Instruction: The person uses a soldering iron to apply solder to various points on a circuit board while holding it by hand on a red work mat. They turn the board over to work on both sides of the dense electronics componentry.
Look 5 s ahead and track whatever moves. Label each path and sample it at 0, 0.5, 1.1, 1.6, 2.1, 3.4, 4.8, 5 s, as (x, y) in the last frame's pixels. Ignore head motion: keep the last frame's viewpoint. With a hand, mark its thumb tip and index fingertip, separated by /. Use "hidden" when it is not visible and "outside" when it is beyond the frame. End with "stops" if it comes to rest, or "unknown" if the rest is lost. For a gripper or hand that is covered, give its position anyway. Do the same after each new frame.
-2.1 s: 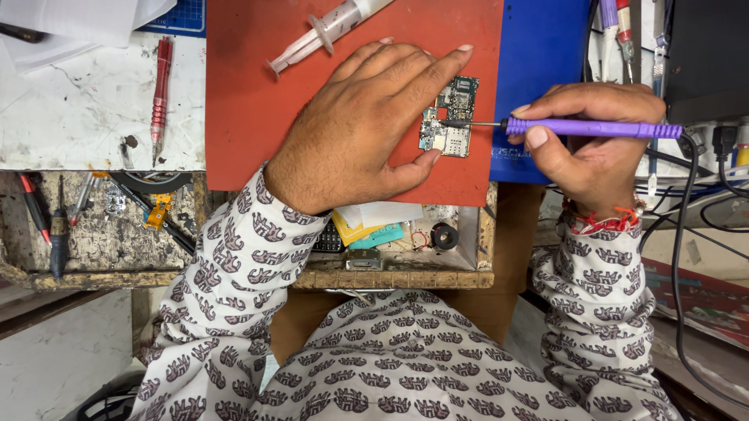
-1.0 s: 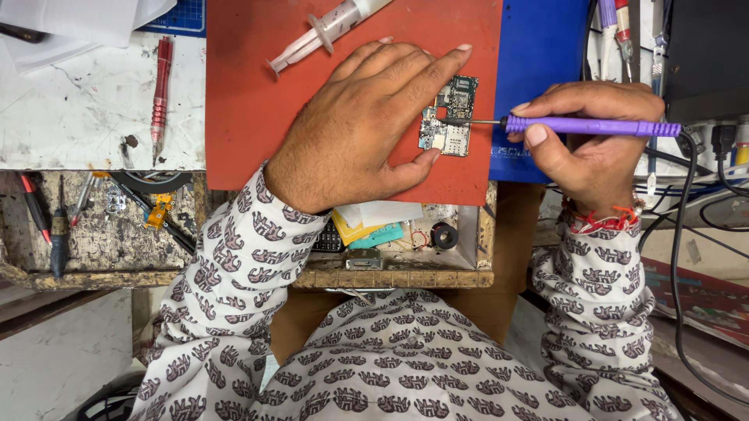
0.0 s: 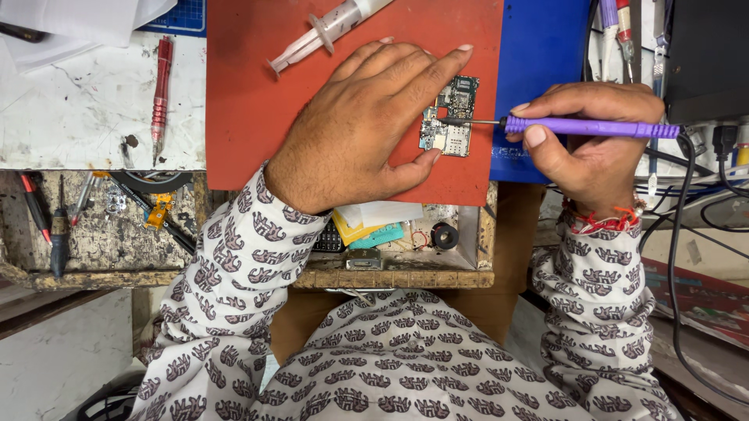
small phone circuit board: (449, 117) (448, 116) (449, 118) (443, 103) stops
left hand: (431, 154)/(461, 51) (430, 155)/(460, 50) (431, 155)/(462, 51) (450, 148)/(454, 9) (438, 145)/(456, 33) (414, 122)/(448, 46) (413, 122)/(444, 51) (418, 123)/(443, 50)
right hand: (528, 116)/(524, 107) (524, 120)/(523, 108) (523, 120)/(523, 107) (548, 111)/(545, 105) (544, 114)/(544, 109) (530, 116)/(530, 111) stops

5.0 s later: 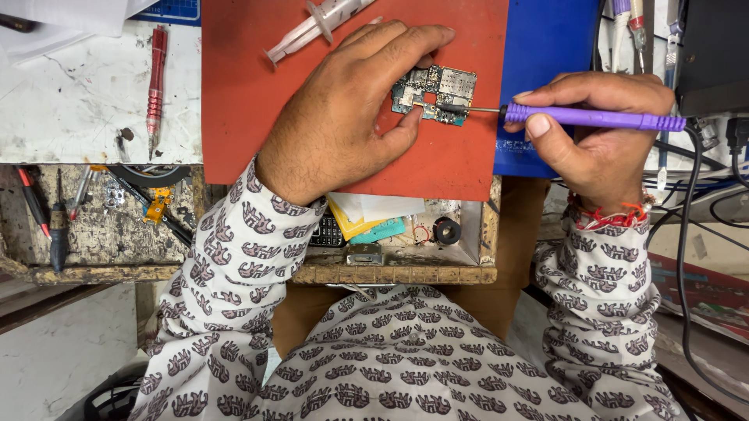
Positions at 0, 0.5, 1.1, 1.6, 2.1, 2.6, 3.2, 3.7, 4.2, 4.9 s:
left hand: (414, 112)/(437, 35) (415, 112)/(438, 35) (415, 110)/(438, 38) (411, 113)/(438, 37) (414, 110)/(443, 34) (412, 114)/(435, 33) (420, 123)/(411, 68) stops

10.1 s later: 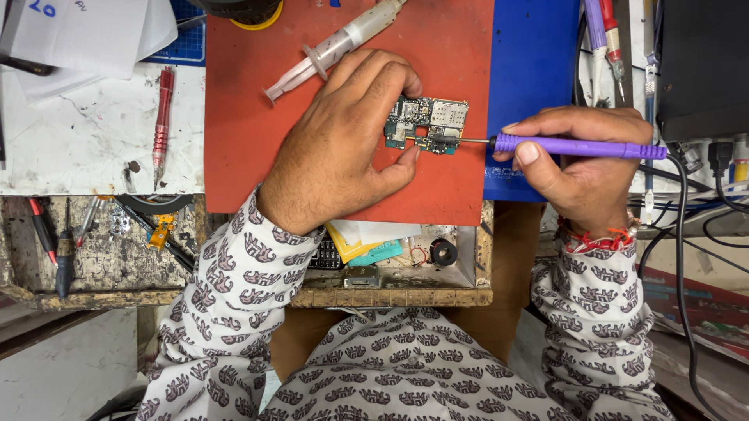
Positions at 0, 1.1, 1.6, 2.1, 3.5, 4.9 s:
purple soldering iron: (558, 146) (624, 90) (614, 98) (612, 113) (575, 126) (566, 142)
small phone circuit board: (425, 124) (437, 107) (434, 129) (427, 138) (420, 117) (416, 117)
left hand: (413, 153)/(412, 91) (415, 136)/(417, 71) (418, 156)/(415, 95) (411, 163)/(410, 109) (405, 141)/(417, 86) (403, 139)/(412, 91)
right hand: (516, 136)/(514, 131) (581, 71)/(577, 62) (586, 82)/(578, 63) (567, 103)/(571, 95) (538, 125)/(538, 114) (524, 134)/(530, 127)

